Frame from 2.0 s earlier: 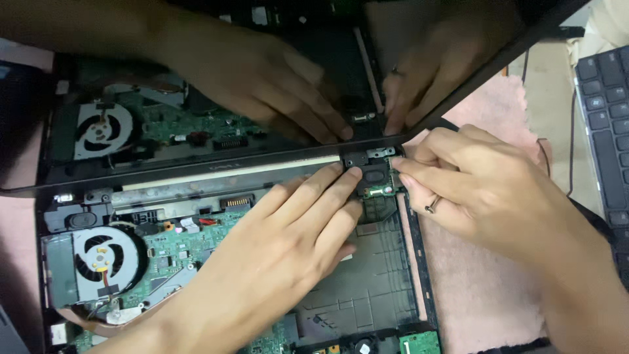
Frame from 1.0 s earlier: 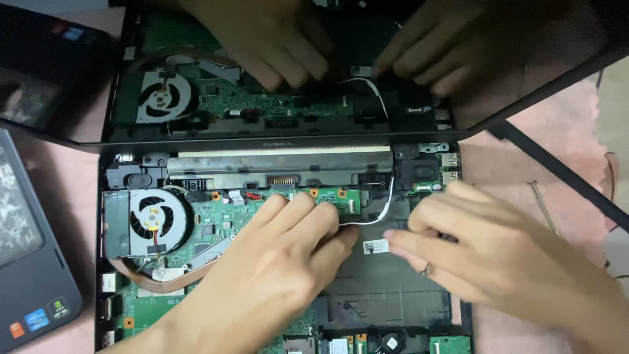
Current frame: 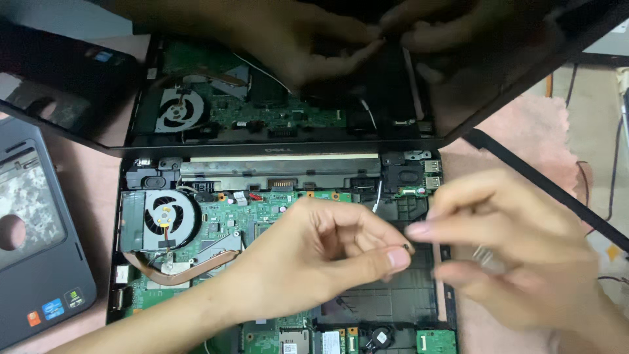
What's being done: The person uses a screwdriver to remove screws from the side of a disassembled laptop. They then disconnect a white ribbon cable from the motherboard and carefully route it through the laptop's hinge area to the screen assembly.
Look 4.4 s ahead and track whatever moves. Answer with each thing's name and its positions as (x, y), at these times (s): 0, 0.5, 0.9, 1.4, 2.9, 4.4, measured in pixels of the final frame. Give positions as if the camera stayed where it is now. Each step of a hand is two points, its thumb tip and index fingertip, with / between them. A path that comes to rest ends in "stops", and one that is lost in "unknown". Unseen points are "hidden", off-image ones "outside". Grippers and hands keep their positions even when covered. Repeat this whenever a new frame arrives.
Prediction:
small silver precision screwdriver: (483, 255) (535, 209) (550, 172) (531, 242) (460, 196) hidden
thin white cable: (377, 202) (353, 204) (334, 206) (350, 221) (385, 200) (296, 243)
tiny dark screw: (407, 248) (434, 237) (431, 240) (445, 234) hidden hidden
left hand: (402, 264)/(410, 257) (431, 248)/(444, 241) (432, 253)/(431, 244) (440, 238)/(445, 242) (389, 214)/(410, 185) (267, 311)/(274, 276)
right hand: (445, 270)/(416, 229) outside/(528, 192) (527, 165)/(543, 168) (560, 240)/(593, 185) (450, 187)/(466, 185) (396, 203)/(465, 200)

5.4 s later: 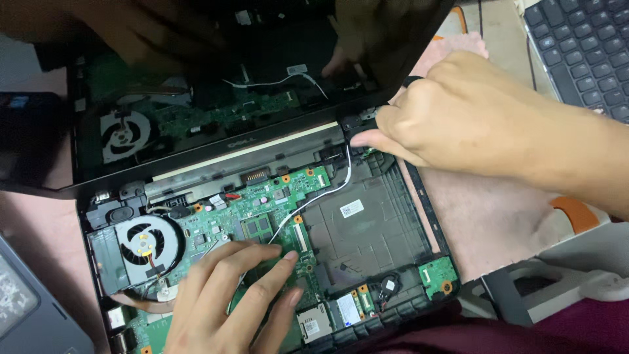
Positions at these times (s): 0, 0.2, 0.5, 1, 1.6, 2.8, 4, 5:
small silver precision screwdriver: hidden hidden hidden hidden hidden (439, 140) (397, 137) (412, 152)
thin white cable: (293, 214) (296, 211) (314, 200) (344, 190) (346, 183) (371, 157) (443, 188) (433, 197)
left hand: (297, 287)/(298, 257) (306, 275)/(305, 241) (323, 248)/(319, 217) (339, 215)/(331, 184) (350, 192)/(343, 175) (376, 198)/(396, 153) (345, 198)/(351, 179) (341, 192)/(348, 148)
right hand: (363, 145)/(430, 131) (386, 149)/(416, 132) (366, 145)/(443, 136) (373, 151)/(431, 137) (370, 153)/(432, 130) (407, 124)/(390, 126) (379, 117)/(381, 129) (381, 121)/(378, 129)

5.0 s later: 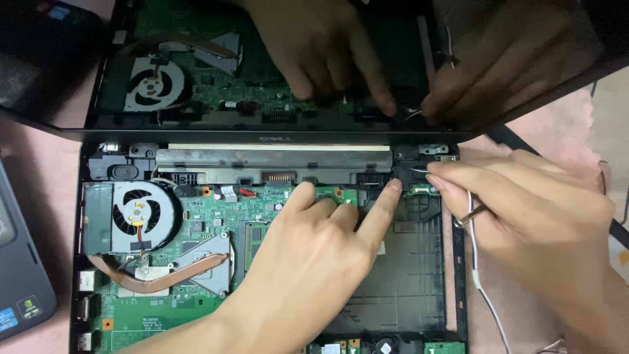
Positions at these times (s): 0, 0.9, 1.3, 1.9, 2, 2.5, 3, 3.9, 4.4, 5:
small silver precision screwdriver: (470, 215) (471, 217) (496, 194) (487, 206) (482, 208) (461, 213) (459, 216) (448, 223) (432, 231) (462, 200)
thin white cable: (477, 278) (462, 274) (503, 252) (488, 264) (480, 270) (440, 287) (428, 282) (416, 275) (393, 275) (434, 256)
left hand: (369, 229)/(394, 182) (370, 235)/(395, 181) (368, 242)/(395, 185) (378, 265)/(409, 228) (385, 275)/(410, 243) (371, 264)/(403, 228) (371, 261)/(399, 237) (354, 228)/(391, 189) (366, 225)/(393, 174) (362, 222)/(397, 175)
right hand: (445, 165)/(438, 172) (445, 166)/(439, 168) (455, 153)/(457, 152) (448, 159)/(441, 156) (438, 158)/(433, 159) (410, 185)/(420, 175) (421, 170)/(420, 171) (425, 175)/(421, 162) (428, 185)/(415, 178) (432, 172)/(433, 186)

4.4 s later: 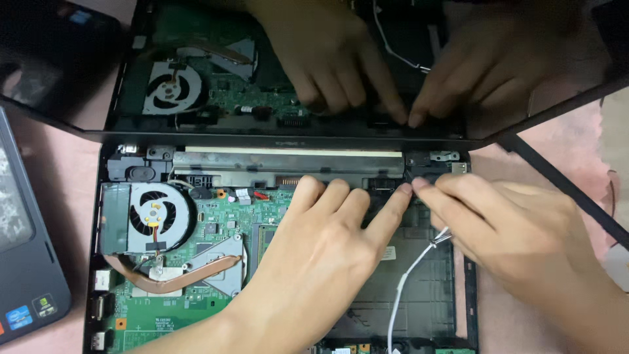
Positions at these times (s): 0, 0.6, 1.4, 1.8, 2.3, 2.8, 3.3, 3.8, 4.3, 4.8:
small silver precision screwdriver: (441, 239) (470, 209) (456, 213) (442, 239) (439, 212) (453, 231) (441, 210) (426, 237) (406, 273) outside
thin white cable: (402, 282) (443, 264) (533, 305) (504, 315) (494, 319) (515, 296) (503, 258) (465, 292) (417, 322) (374, 306)
left hand: (376, 232)/(404, 182) (372, 229)/(407, 183) (394, 226)/(411, 174) (340, 216)/(407, 174) (304, 204)/(410, 167) (299, 197)/(409, 170) (331, 191)/(386, 184) (413, 332)/outside outside outside
right hand: (438, 194)/(425, 187) (442, 181)/(443, 195) (434, 207)/(438, 190) (450, 208)/(439, 198) (438, 204)/(431, 215) (439, 228)/(424, 222) (419, 209)/(422, 230) (409, 242)/(412, 216) (425, 309)/(397, 258) outside/(381, 336)

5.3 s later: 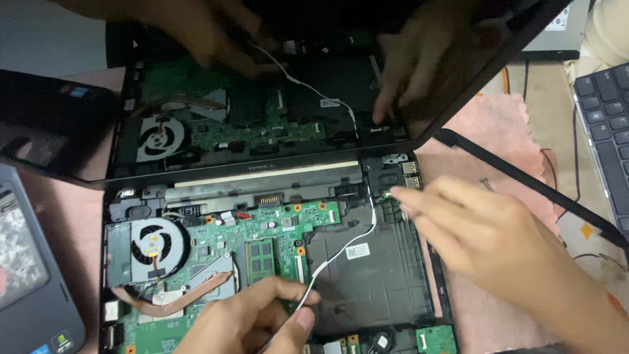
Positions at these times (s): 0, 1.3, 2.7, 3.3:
small silver precision screwdriver: (406, 215) (461, 229) hidden hidden
thin silver precision screwdriver: (489, 189) (496, 203) (413, 171) (411, 179)
thin white cable: (319, 269) (301, 248) (303, 256) (303, 261)
left hand: (307, 278)/(313, 294) (253, 282)/(255, 274) (258, 286)/(256, 287) (256, 298)/(266, 288)
right hand: (439, 232)/(426, 213) (510, 217)/(505, 186) (400, 170)/(414, 167) (394, 176)/(409, 176)

